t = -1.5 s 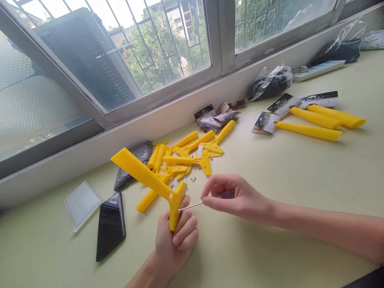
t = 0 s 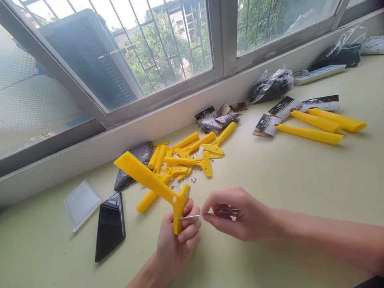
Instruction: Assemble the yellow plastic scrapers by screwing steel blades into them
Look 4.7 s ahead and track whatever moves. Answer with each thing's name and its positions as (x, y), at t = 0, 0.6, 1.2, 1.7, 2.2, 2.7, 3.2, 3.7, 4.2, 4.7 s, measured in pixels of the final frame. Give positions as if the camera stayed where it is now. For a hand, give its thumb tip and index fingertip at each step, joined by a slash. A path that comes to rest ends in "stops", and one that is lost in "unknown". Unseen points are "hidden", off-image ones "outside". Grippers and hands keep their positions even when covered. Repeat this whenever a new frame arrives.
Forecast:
yellow plastic scraper: (158, 186) (159, 187) (158, 186) (159, 186) (158, 190) (183, 191) (212, 205) (220, 211) (241, 229) (237, 249)
small metal screwdriver: (209, 214) (210, 215) (210, 217) (213, 209) (214, 207) (228, 156) (253, 128) (216, 176) stops
left hand: (190, 210)/(184, 214) (191, 211)/(185, 214) (192, 210)/(186, 215) (192, 210)/(188, 215) (193, 210)/(189, 213) (190, 199)/(194, 199) (185, 192)/(182, 196) (193, 205)/(189, 203) (208, 226)/(203, 222) (208, 226)/(204, 234)
right hand: (209, 220)/(207, 222) (211, 220)/(207, 223) (214, 220)/(209, 228) (213, 215)/(210, 217) (215, 211)/(212, 214) (228, 157)/(230, 159) (242, 130)/(246, 131) (212, 176)/(211, 180) (211, 179)/(210, 183) (211, 180)/(210, 184)

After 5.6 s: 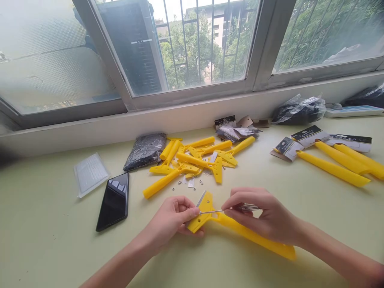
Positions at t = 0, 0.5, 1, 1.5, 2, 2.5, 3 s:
small silver screw: (200, 213) (198, 220) stops

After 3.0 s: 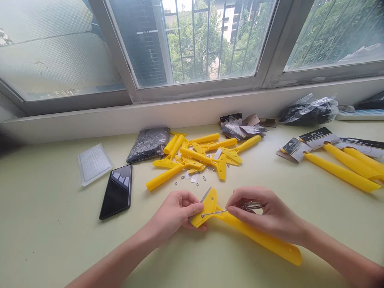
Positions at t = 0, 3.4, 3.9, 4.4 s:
yellow plastic scraper: (240, 226) hidden hidden (259, 240)
small metal screwdriver: (233, 210) hidden (203, 215) (184, 210)
right hand: (229, 209)/(230, 216) (187, 211)/(182, 229) (182, 227)/(212, 215) (190, 215)/(172, 218)

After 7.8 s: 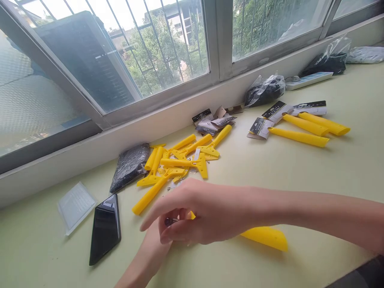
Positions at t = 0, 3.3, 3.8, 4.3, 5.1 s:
yellow plastic scraper: (251, 234) hidden hidden (150, 169) (154, 167)
small metal screwdriver: (169, 222) hidden hidden (168, 195) (172, 196)
right hand: (166, 238)/(154, 243) (170, 229)/(168, 243) (166, 230)/(170, 229) (190, 201)/(187, 210) (170, 194)/(170, 207)

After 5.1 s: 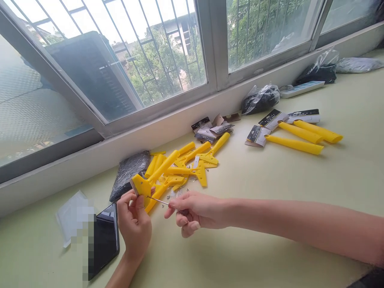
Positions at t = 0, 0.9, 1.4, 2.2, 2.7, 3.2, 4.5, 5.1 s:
yellow plastic scraper: (155, 176) (161, 186) (168, 185) (176, 191) (168, 188) (173, 188) (182, 194) (187, 194)
small metal screwdriver: (172, 206) (168, 228) (173, 238) hidden hidden hidden hidden (176, 235)
printed cardboard packaging sleeve: hidden hidden (217, 129) (217, 129) (214, 131) (208, 190) (199, 198) (166, 204)
left hand: (142, 196)/(138, 198) (139, 204)/(137, 205) (141, 200)/(140, 201) (162, 196)/(155, 193) (159, 199)/(156, 199) (163, 203)/(157, 201) (170, 205)/(165, 203) unknown
right hand: (170, 204)/(169, 216) (174, 226)/(175, 241) (170, 227)/(193, 259) (225, 134)/(226, 128) (225, 134)/(227, 136) (216, 185)/(226, 192) (208, 190)/(215, 200) (175, 237)/(162, 232)

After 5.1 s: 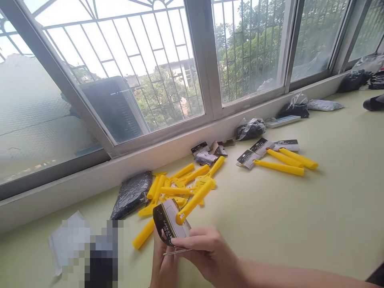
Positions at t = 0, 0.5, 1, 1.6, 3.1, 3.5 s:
yellow plastic scraper: (190, 213) (193, 213) (196, 216) (195, 221) (242, 187) (284, 181)
small metal screwdriver: (180, 251) (174, 261) hidden hidden hidden hidden
printed cardboard packaging sleeve: (172, 222) (171, 225) (174, 217) (183, 226) (225, 185) (245, 183)
right hand: (180, 253)/(168, 247) (176, 263)/(162, 251) (179, 251)/(164, 239) (215, 196)/(209, 204) (223, 188)/(236, 190) (240, 171)/(239, 177)

